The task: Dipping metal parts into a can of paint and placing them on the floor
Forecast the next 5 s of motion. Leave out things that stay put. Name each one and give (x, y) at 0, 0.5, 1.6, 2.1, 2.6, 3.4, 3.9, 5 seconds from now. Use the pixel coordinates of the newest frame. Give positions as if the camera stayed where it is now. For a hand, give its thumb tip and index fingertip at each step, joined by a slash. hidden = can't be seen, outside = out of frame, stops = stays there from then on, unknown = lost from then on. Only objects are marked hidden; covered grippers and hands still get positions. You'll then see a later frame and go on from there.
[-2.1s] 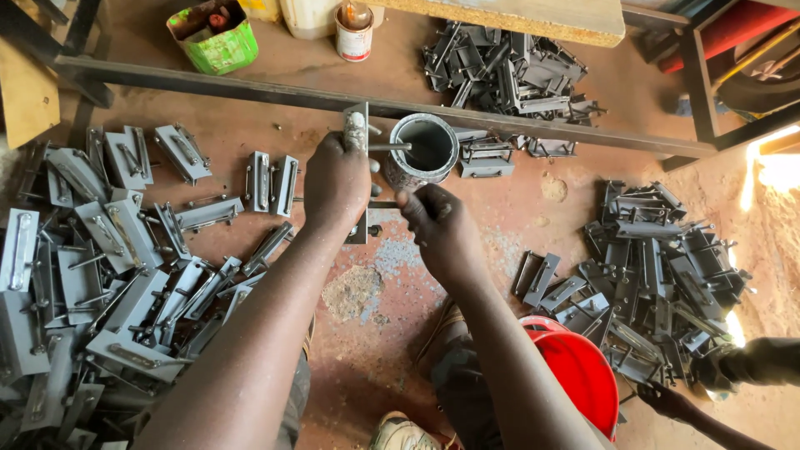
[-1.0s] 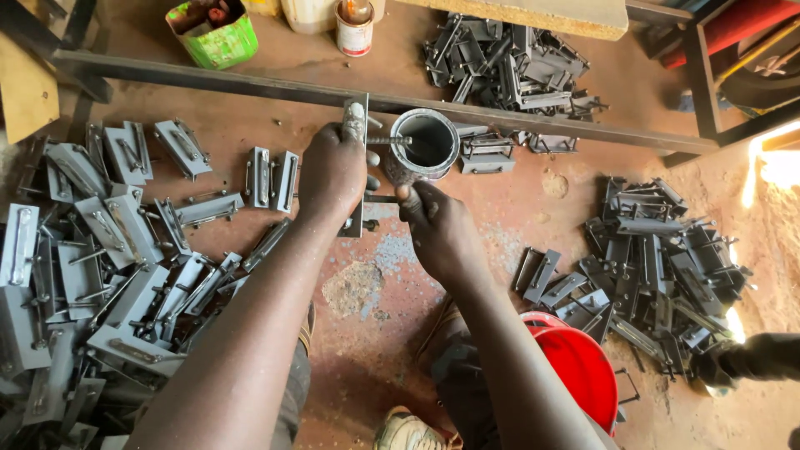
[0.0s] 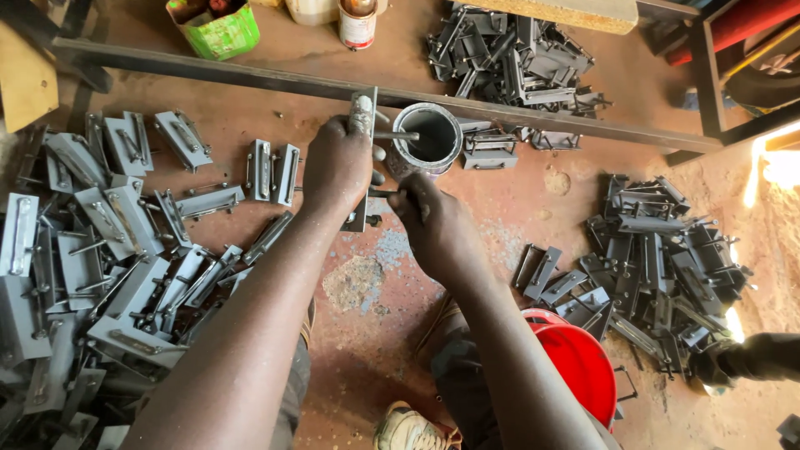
grey metal bracket with bolts: (364, 160) (365, 160) (381, 174) (387, 179) (392, 183) stops
left hand: (364, 110)/(372, 133) (367, 109)/(372, 134) (380, 121)/(384, 149) (386, 121)/(387, 150) (402, 129)/(396, 153) (405, 128)/(398, 151) (416, 126)/(412, 159) (414, 126)/(412, 158)
right hand: (390, 197)/(403, 199) (384, 196)/(401, 196) (464, 157)/(437, 171) (453, 171)/(444, 161) (442, 177)/(450, 166) (447, 164)/(443, 177) (444, 161)/(445, 161) (435, 165)/(447, 163)

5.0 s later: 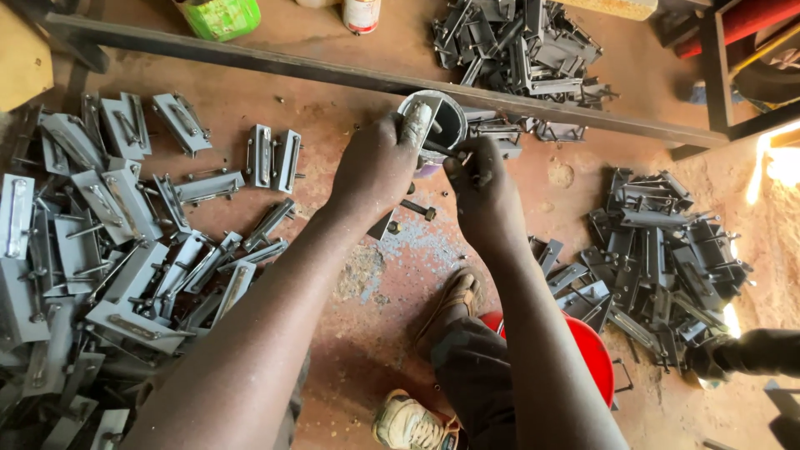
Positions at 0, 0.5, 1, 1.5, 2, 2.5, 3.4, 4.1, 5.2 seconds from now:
grey metal bracket with bolts: (404, 169) (406, 174) (406, 168) (418, 181) (417, 182) (418, 183) (420, 188) stops
left hand: (426, 115)/(423, 149) (425, 117)/(423, 154) (424, 110)/(425, 150) (444, 119)/(445, 157) (443, 119)/(447, 160) (444, 119)/(448, 158) (456, 132)/(453, 173) (456, 127)/(456, 172) (455, 130)/(460, 174)
right hand: (447, 155)/(458, 155) (458, 149)/(451, 184) (482, 161)/(468, 155) (480, 158)/(472, 143) (479, 157)/(476, 143) (479, 151)/(470, 151) (486, 144)/(475, 170) (488, 143)/(476, 170) (484, 149)/(477, 170)

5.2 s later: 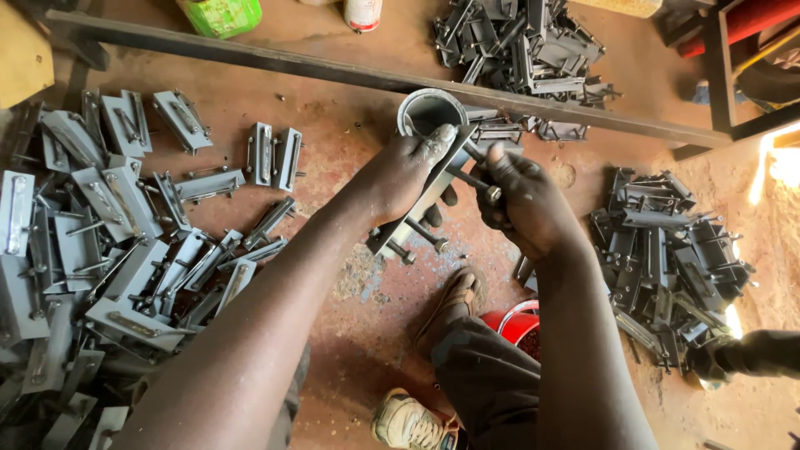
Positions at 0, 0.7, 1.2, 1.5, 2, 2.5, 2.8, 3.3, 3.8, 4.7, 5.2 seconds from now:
grey metal bracket with bolts: (422, 189) (426, 188) (419, 181) (380, 162) (404, 252) hidden hidden hidden hidden hidden hidden
grey metal bracket with bolts: (135, 326) (135, 326) (135, 326) (135, 326) (135, 326) (135, 326) (135, 326) (135, 326) (147, 328) (363, 122) (373, 119)
left hand: (457, 127)/(462, 172) (461, 126)/(463, 169) (450, 115)/(452, 161) (391, 122)/(363, 130) (413, 151)/(389, 150) (432, 185)/(410, 167) (366, 206)/(374, 193) (169, 359)/(168, 372) (178, 335)/(176, 343) (381, 74)/(377, 96) (367, 70)/(385, 94)
right hand: (486, 147)/(479, 167) (498, 140)/(478, 166) (478, 149)/(460, 173) (397, 176)/(396, 188) (409, 242)/(427, 259) (513, 122)/(496, 120) (423, 152)/(415, 155) (337, 222)/(330, 230) (404, 168)/(409, 187) (474, 157)/(460, 146) (465, 159)/(463, 150)

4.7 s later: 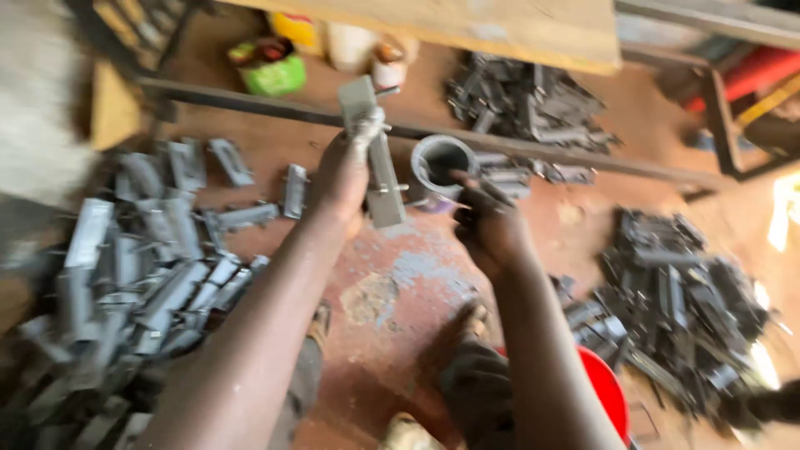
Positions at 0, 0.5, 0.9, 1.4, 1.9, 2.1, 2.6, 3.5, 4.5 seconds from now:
grey metal bracket with bolts: (372, 153) (383, 152) (372, 155) (378, 157) (384, 156) (386, 159) (386, 159) (383, 164) (387, 170)
left hand: (385, 115)/(385, 134) (377, 114)/(393, 133) (360, 119)/(380, 144) (377, 115)/(400, 144) (385, 115)/(399, 142) (386, 107)/(403, 141) (379, 116)/(397, 147) (370, 118)/(393, 155) (386, 128)/(403, 168)
right hand: (465, 182)/(454, 174) (458, 184)/(457, 179) (429, 193)/(429, 181) (431, 192)/(428, 195) (442, 178)/(429, 191) (432, 183)/(422, 209) (431, 180)/(425, 205) (415, 192)/(413, 208) (427, 187)/(424, 220)

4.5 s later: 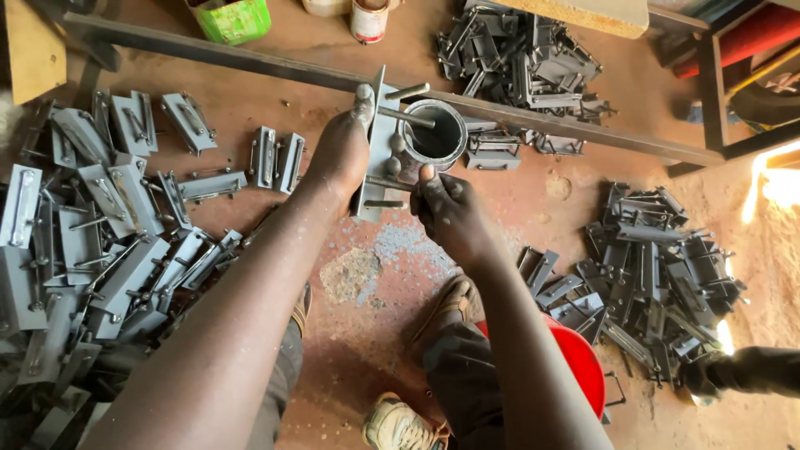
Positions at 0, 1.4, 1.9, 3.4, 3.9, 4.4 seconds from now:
grey metal bracket with bolts: (375, 146) (343, 140) (347, 139) (346, 132) stops
left hand: (376, 95)/(393, 142) (349, 99)/(364, 121) (339, 105)/(357, 121) (339, 96)/(349, 108) (335, 78)/(358, 115) (335, 78)/(357, 112)
right hand: (422, 167)/(416, 203) (418, 172)/(416, 173) (385, 199)/(394, 181) (379, 195)/(390, 199) (380, 192)/(394, 191) (380, 191)/(395, 191)

